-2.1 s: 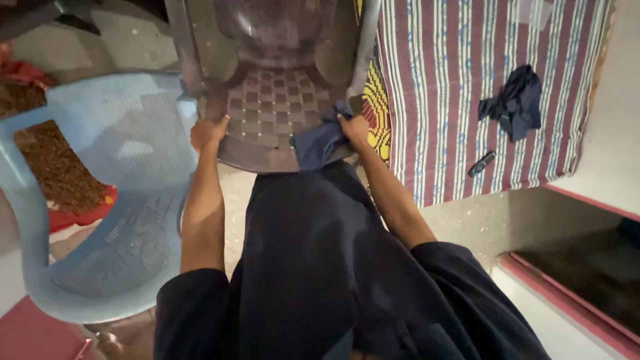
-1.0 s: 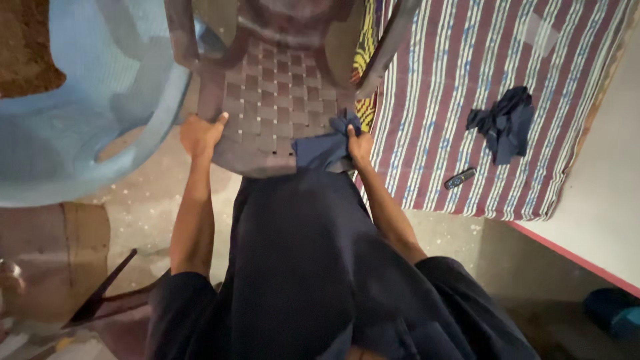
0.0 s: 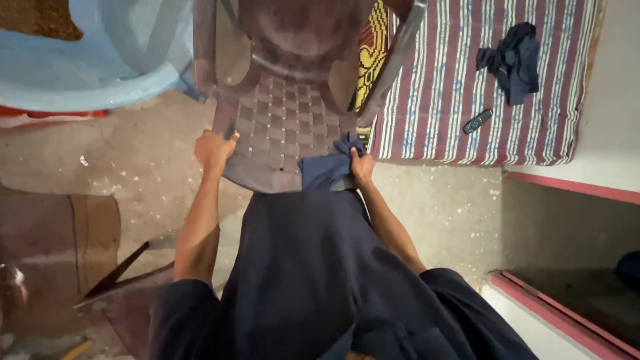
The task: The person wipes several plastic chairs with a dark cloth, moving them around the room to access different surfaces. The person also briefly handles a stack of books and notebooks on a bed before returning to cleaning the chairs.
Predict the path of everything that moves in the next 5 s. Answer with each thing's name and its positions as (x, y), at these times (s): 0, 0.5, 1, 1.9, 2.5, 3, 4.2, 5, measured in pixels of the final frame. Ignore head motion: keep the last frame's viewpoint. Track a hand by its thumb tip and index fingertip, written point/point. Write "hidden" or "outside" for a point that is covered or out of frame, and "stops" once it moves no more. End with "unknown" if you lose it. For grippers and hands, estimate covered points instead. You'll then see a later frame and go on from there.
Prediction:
brown plastic chair with woven-pattern back: (292, 76) (291, 125) (275, 154) (253, 178) (219, 191) (178, 202) (122, 119) (122, 119)
dark blue wiping cloth: (329, 167) (339, 202) (330, 215) (312, 231) (280, 223) (217, 225) (245, 111) outside
left hand: (237, 134)/(212, 138) (254, 187)/(235, 193) (242, 224)/(231, 234) (212, 259)/(200, 269) (195, 278)/(189, 292) (131, 283)/(122, 296) (206, 159)/(205, 176) outside
right hand: (351, 144)/(360, 157) (357, 181)/(367, 189) (341, 192)/(352, 196) (315, 206)/(329, 206) (272, 193)/(286, 188) (204, 195)/(213, 196) (233, 109)/(239, 111) outside

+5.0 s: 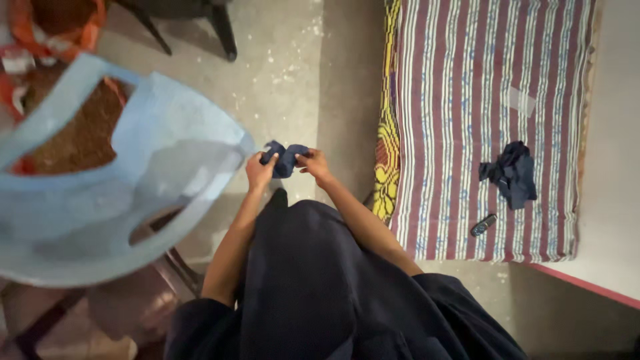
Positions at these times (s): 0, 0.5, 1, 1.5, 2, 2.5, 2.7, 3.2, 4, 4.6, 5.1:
dark blue wiping cloth: (284, 158) (298, 119) (319, 58) (342, 21) outside outside outside outside outside outside outside
left hand: (277, 154)/(268, 157) (299, 117)/(299, 114) (320, 58)/(316, 59) (336, 16)/(333, 14) outside outside outside outside outside outside outside
right hand: (295, 154)/(295, 154) (302, 105)/(296, 112) (322, 47)/(319, 51) (346, 8)/(343, 20) outside outside outside outside outside outside outside

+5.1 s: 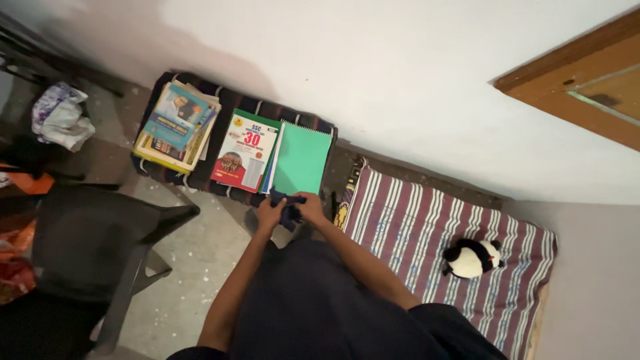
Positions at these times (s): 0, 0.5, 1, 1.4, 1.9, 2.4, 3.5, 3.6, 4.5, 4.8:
dark blue wiping cloth: (288, 209) (289, 203) (289, 204) (287, 204) (296, 200) (291, 179) (269, 220) (271, 228) (279, 285) (262, 308)
small cloth-covered table with books on top: (236, 146) (236, 146) (236, 146) (236, 146) (236, 146) (236, 146) (236, 146) (236, 146) (251, 173) (249, 179)
left hand: (285, 196)/(278, 192) (291, 197)/(285, 190) (288, 197)/(283, 195) (287, 199)/(283, 195) (288, 195)/(284, 186) (283, 181)/(281, 181) (261, 213)/(265, 210) (261, 221)/(268, 219) (268, 279)/(265, 276) (251, 299)/(250, 296)
right hand: (292, 201)/(290, 195) (289, 209)/(289, 189) (291, 204)/(290, 192) (291, 204)/(289, 196) (305, 195)/(302, 186) (301, 180)/(297, 175) (314, 187)/(313, 189) (323, 185)/(322, 186) (318, 174)/(321, 183) (314, 187)/(321, 194)

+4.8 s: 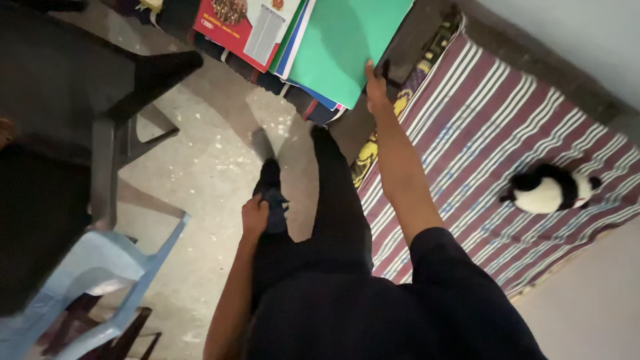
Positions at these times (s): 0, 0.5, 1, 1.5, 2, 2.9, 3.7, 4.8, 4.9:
dark blue wiping cloth: (275, 211) (195, 246) (190, 282) (180, 305) (170, 309) (202, 182) (204, 171) (221, 201) (218, 209)
small cloth-covered table with books on top: (265, 25) (263, 91) (260, 136) (243, 173) (230, 185) (232, 181) (238, 155) (247, 183) (242, 187)
left hand: (263, 201)/(262, 194) (187, 236)/(190, 228) (183, 274)/(186, 269) (172, 298)/(175, 293) (166, 297)/(168, 291) (201, 196)/(192, 188) (209, 191)/(186, 174) (222, 218)/(200, 205) (223, 224)/(200, 212)
right hand: (368, 57)/(373, 67) (332, 132)/(330, 133) (296, 169)/(290, 166) (266, 189)/(266, 182) (246, 200)/(245, 203) (299, 190)/(303, 176) (303, 165)/(317, 153) (313, 193)/(324, 187) (311, 199)/(323, 194)

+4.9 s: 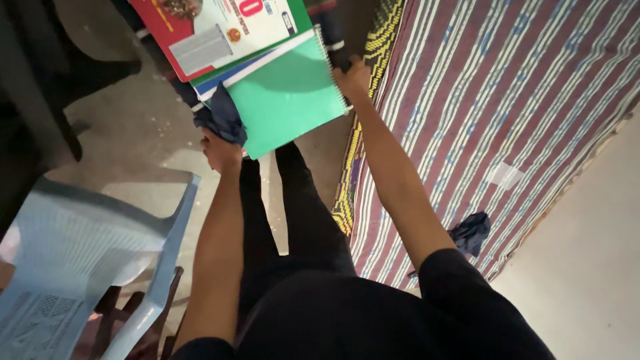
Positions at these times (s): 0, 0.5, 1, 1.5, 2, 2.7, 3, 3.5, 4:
dark blue wiping cloth: (222, 116) (228, 139) (227, 154) (225, 162) (220, 173) (217, 198) (214, 203) (213, 222) (214, 237)
small cloth-covered table with books on top: (242, 52) (248, 81) (255, 105) (260, 124) (264, 142) (262, 182) (257, 193) (254, 209) (253, 227)
left hand: (237, 135)/(202, 127) (232, 159)/(206, 150) (215, 171)/(205, 165) (211, 176)/(197, 168) (210, 186)/(200, 178) (208, 217)/(193, 201) (206, 220)/(192, 205) (205, 238)/(191, 224) (207, 252)/(192, 241)
right hand: (338, 67)/(351, 56) (333, 100)/(347, 88) (331, 130)/(342, 123) (329, 151)/(340, 143) (324, 172)/(335, 167) (312, 199)/(325, 194) (308, 208)/(319, 205) (299, 228)/(308, 225) (296, 238)/(306, 233)

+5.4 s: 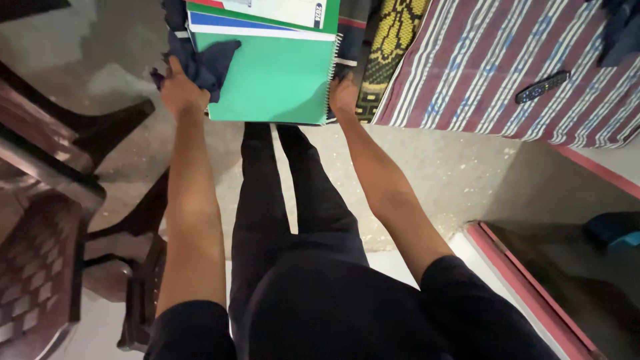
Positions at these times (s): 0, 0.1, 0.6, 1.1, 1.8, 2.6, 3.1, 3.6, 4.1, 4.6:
dark blue wiping cloth: (208, 66) (213, 77) (232, 108) (241, 139) (263, 187) (270, 200) (279, 218) (286, 228) (293, 236) (309, 247)
small cloth-covered table with books on top: (268, 40) (270, 50) (282, 87) (284, 115) (296, 154) (300, 182) (305, 197) (310, 208) (317, 216) (329, 225)
left hand: (204, 94)/(175, 62) (209, 104)/(181, 74) (221, 132)/(199, 105) (231, 156)/(214, 132) (255, 198)/(238, 185) (260, 214)/(242, 199) (270, 233)/(252, 218) (280, 241)/(262, 229) (285, 248)/(271, 241) (302, 259)/(287, 254)
right hand: (336, 76)/(351, 70) (337, 84)/(352, 77) (343, 107)/(351, 101) (346, 131)/(353, 125) (352, 177)/(356, 170) (355, 188)/(363, 180) (358, 202)/(365, 194) (362, 209)/(370, 200) (367, 212)/(373, 206) (377, 218)/(384, 210)

